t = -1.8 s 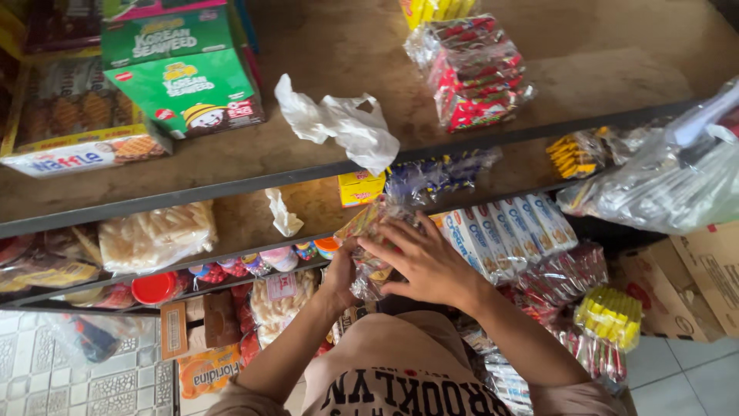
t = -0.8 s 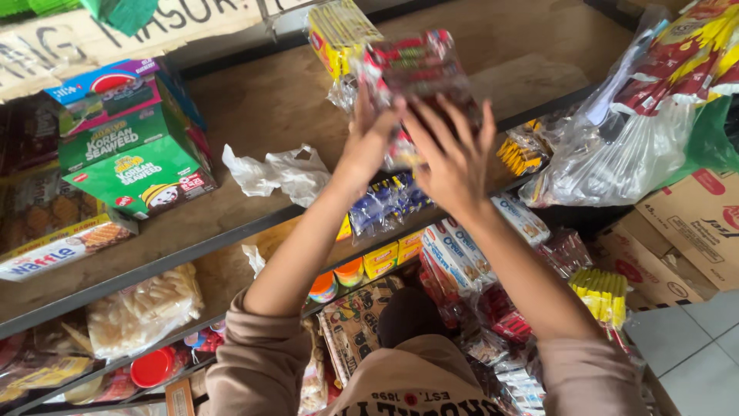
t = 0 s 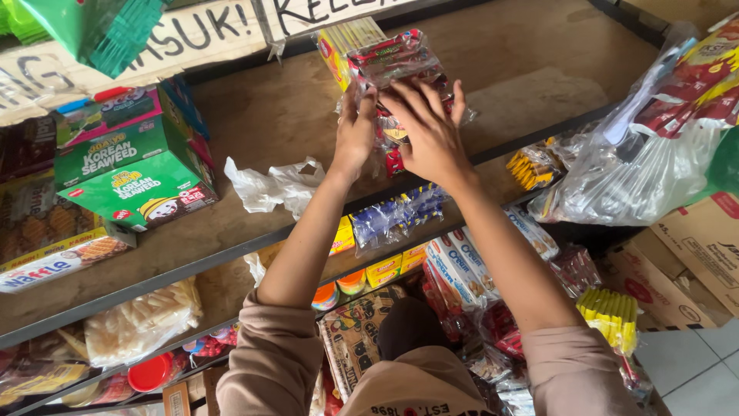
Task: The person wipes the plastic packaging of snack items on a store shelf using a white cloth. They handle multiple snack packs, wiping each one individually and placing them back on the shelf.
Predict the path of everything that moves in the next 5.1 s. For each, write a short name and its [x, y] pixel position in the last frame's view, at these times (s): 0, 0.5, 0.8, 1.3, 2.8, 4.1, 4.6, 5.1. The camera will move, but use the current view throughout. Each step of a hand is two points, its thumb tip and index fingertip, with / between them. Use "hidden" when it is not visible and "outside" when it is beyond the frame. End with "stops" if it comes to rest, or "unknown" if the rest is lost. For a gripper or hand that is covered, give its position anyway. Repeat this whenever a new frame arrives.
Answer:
red snack pack in clear wrap: [397, 79] [425, 72] [451, 54] [474, 46] hidden [392, 32] hidden hidden
bright red snack pack in clear wrap: [395, 148] [422, 125] [446, 104] [460, 68] hidden [390, 67] stops
left hand: [370, 88]/[353, 77] [396, 78]/[383, 77] [424, 57]/[405, 55] [438, 54]/[428, 38] [366, 80]/[364, 61] [397, 127]/[394, 107] [409, 164]/[406, 138] [425, 236]/[424, 205]
right hand: [406, 145]/[383, 97] [394, 156]/[447, 85] [419, 138]/[473, 64] [439, 93]/[486, 23] [373, 71]/[382, 55] [401, 120]/[397, 112] [414, 145]/[410, 132] [426, 197]/[421, 173]

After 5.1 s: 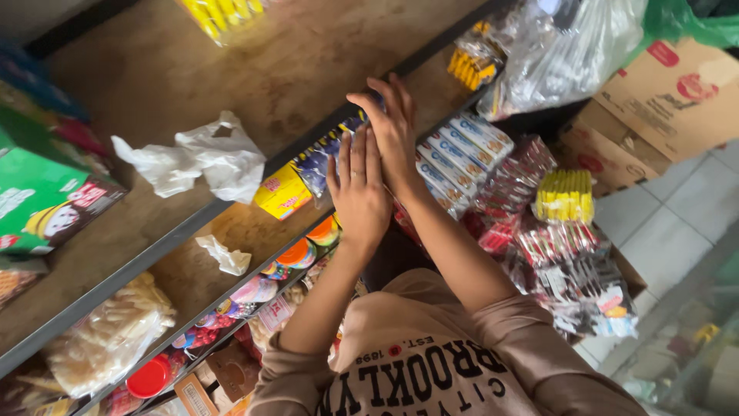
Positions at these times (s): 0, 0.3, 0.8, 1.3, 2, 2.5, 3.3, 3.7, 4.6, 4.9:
yellow Nabati wafer pack: [565, 196] [565, 196] [565, 196] [565, 196] [570, 197] [554, 199] [354, 212] [318, 241] [310, 240] [297, 238]
large white wiping cloth: [199, 159] [199, 159] [199, 159] [199, 159] [199, 159] [199, 159] [199, 159] [173, 168] [286, 175] [331, 206]
left hand: [375, 166]/[365, 131] [412, 226]/[407, 190] [447, 262]/[451, 243] [463, 263]/[465, 242] [463, 260]/[462, 238] [472, 250]/[461, 218] [347, 214]/[335, 212] [303, 235]/[301, 229] [308, 234]/[295, 225] [287, 231]/[283, 218]
right hand: [365, 121]/[352, 94] [401, 163]/[400, 144] [455, 220]/[465, 212] [533, 210]/[558, 236] [558, 201]/[594, 231] [551, 232]/[567, 248] [407, 217]/[435, 181] [216, 198]/[165, 190] [310, 168]/[279, 170] [332, 248]/[308, 226]

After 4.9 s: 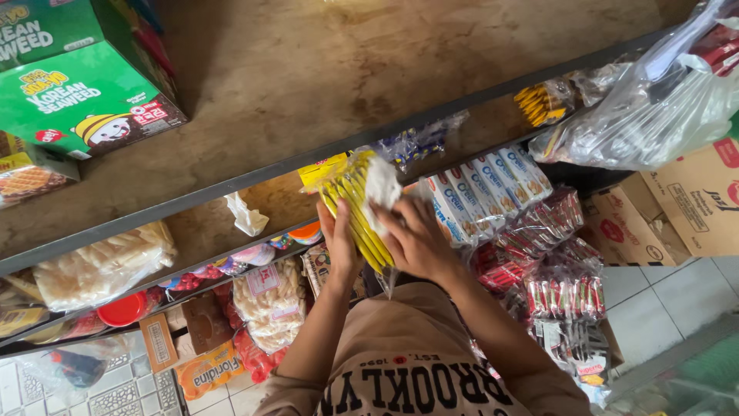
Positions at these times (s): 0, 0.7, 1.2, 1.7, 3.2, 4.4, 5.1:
yellow Nabati wafer pack: [359, 214] [385, 236] [369, 199] [401, 238] [369, 208] [376, 230] [376, 239]
large white wiping cloth: [383, 191] [391, 166] [387, 224] [409, 164] [374, 218] [413, 261] [419, 165]
left hand: [341, 202]/[338, 187] [377, 204]/[371, 192] [345, 195]/[338, 184] [381, 209]/[377, 188] [332, 203]/[335, 187] [327, 195]/[363, 180] [340, 197]/[382, 188]
right hand: [385, 234]/[372, 205] [384, 197]/[386, 157] [392, 257]/[385, 229] [418, 193]/[418, 159] [373, 258]/[362, 232] [416, 238]/[413, 218] [407, 228]/[418, 190]

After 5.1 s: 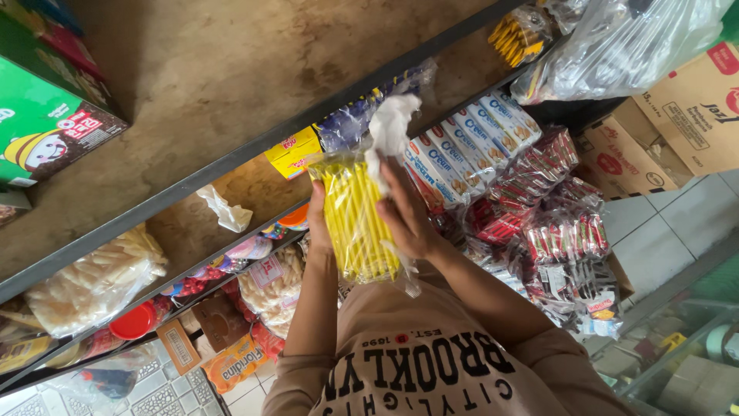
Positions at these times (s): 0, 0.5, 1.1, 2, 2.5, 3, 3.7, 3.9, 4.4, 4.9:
yellow Nabati wafer pack: [357, 220] [356, 212] [375, 193] [381, 184] [364, 197] [355, 187] [368, 176] [364, 185] [366, 203] [363, 165]
large white wiping cloth: [390, 136] [410, 257] [409, 176] [373, 179] [397, 132] [380, 162] [335, 189] [352, 168] [377, 121] [372, 188]
left hand: [311, 183]/[355, 167] [310, 189]/[325, 162] [322, 184]/[341, 165] [349, 213]/[317, 171] [344, 217]/[320, 175] [337, 221]/[307, 185] [362, 230]/[314, 206] [366, 233]/[314, 211] [372, 239]/[319, 219] [346, 207]/[297, 188]
right hand: [381, 203]/[384, 161] [378, 227]/[369, 201] [399, 212]/[400, 197] [367, 221]/[353, 195] [383, 176]/[382, 143] [370, 199]/[364, 172] [354, 232]/[334, 212] [370, 209]/[350, 188] [381, 167]/[367, 143] [362, 223]/[351, 201]

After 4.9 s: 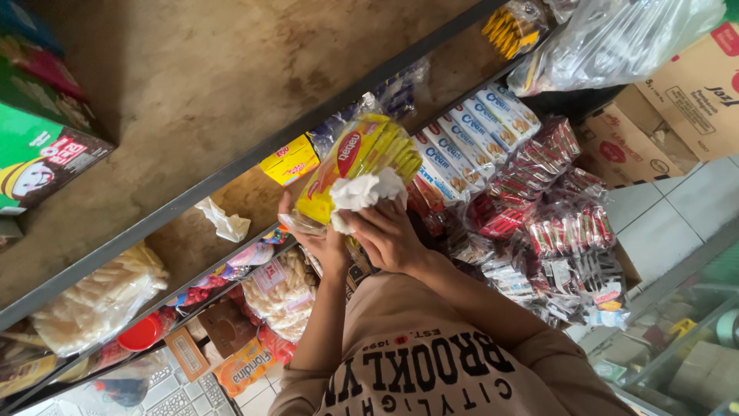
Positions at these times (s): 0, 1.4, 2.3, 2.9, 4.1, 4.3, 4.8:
yellow Nabati wafer pack: [356, 170] [387, 192] [363, 202] [390, 218] [370, 223] [379, 229] [338, 215]
large white wiping cloth: [365, 193] [438, 140] [370, 191] [393, 173] [410, 231] [397, 196] [399, 236]
left hand: [340, 213]/[290, 196] [375, 228]/[347, 179] [382, 214]/[364, 182] [405, 239]/[378, 200] [347, 198]/[327, 174] [353, 201]/[345, 177] [284, 193]/[309, 170]
right hand: [356, 229]/[344, 208] [439, 165]/[419, 157] [361, 225]/[359, 184] [401, 151]/[401, 173] [399, 193]/[393, 195] [401, 186]/[395, 170] [393, 226]/[382, 204]

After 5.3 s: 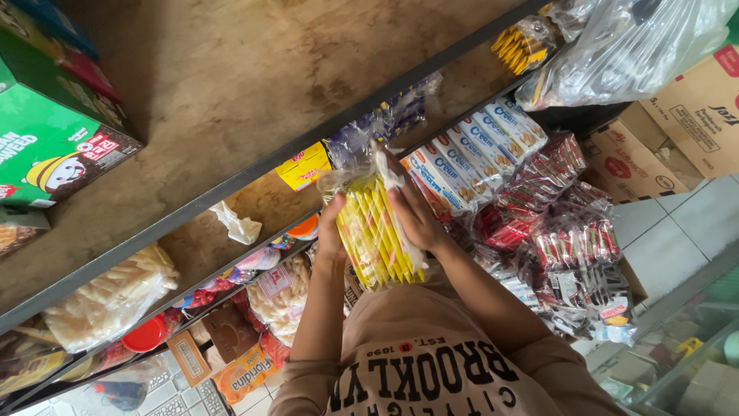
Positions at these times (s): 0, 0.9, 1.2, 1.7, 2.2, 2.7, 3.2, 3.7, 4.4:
yellow Nabati wafer pack: [375, 229] [370, 190] [360, 179] [359, 181] [269, 144] outside outside outside outside
large white wiping cloth: [394, 194] [414, 221] [397, 211] [411, 226] [337, 35] [302, 95] stops
left hand: [337, 197]/[360, 179] [331, 176]/[328, 173] [338, 191]/[336, 169] [372, 211]/[356, 177] [211, 169]/[229, 122] outside outside outside outside
right hand: [391, 190]/[383, 155] [392, 220]/[401, 183] [377, 226]/[404, 180] [386, 213]/[391, 195] [309, 26]/[323, 20] outside outside outside outside

